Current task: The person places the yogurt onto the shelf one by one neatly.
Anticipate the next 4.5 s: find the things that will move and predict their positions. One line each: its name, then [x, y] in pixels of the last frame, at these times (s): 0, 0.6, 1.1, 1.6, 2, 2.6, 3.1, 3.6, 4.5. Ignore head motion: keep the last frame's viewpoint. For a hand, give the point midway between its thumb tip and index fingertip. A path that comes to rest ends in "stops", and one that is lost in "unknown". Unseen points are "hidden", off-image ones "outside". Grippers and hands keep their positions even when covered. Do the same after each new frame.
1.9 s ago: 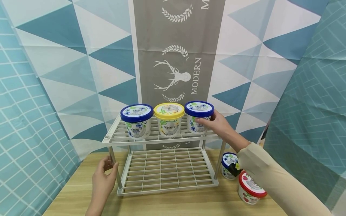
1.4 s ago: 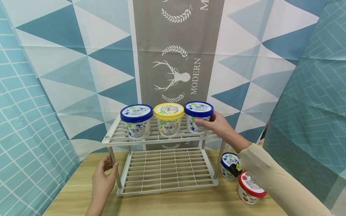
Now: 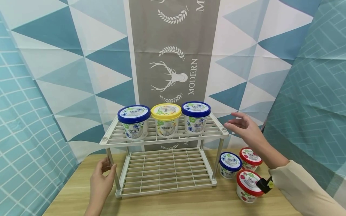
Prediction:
right hand: [229, 119] [246, 139] [254, 150] [259, 162] [260, 170] [258, 180] [255, 185] [252, 189] [249, 187]

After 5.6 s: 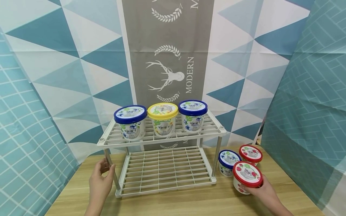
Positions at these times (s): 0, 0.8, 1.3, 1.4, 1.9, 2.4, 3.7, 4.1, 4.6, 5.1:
red-lidded yogurt cup: [247, 178] [242, 177] [238, 178] [237, 178] [234, 178] [232, 179] [217, 177] [212, 177] [207, 176] [203, 174]
right hand: [247, 179] [241, 178] [237, 179] [237, 179] [234, 179] [232, 180] [216, 179] [210, 177] [206, 176] [202, 176]

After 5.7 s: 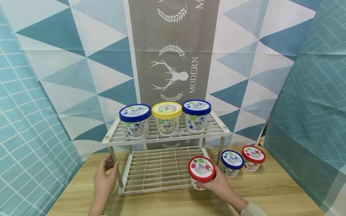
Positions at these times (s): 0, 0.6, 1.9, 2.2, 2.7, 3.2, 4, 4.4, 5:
red-lidded yogurt cup: [201, 173] [196, 171] [189, 169] [187, 169] [185, 168] [183, 169] [179, 168] [177, 169] [175, 167]
right hand: [200, 173] [194, 171] [186, 170] [184, 170] [182, 170] [180, 171] [176, 170] [174, 170] [171, 168]

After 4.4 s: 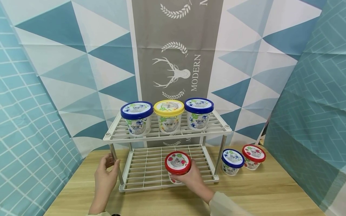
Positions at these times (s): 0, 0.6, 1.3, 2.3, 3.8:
red-lidded yogurt cup: [178, 167] [176, 166] [174, 165] [171, 166] [164, 166]
right hand: [175, 169] [172, 166] [170, 166] [167, 168] [160, 167]

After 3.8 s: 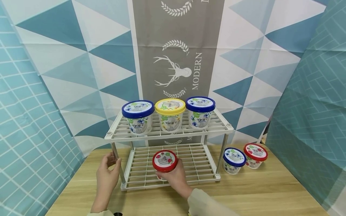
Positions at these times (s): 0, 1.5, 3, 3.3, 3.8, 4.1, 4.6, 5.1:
red-lidded yogurt cup: [165, 165] [158, 166] [153, 167] stops
right hand: [161, 166] [154, 167] [149, 168] [152, 169] [162, 169] [171, 168] [183, 167] [192, 165]

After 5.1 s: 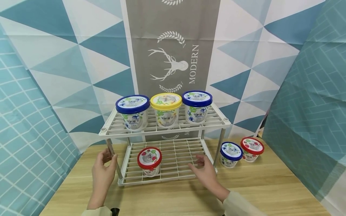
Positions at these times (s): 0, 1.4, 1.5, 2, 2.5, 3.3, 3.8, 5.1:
right hand: [189, 161] [218, 161] [222, 161] [234, 162] [238, 163] [234, 160] [232, 158] [232, 157]

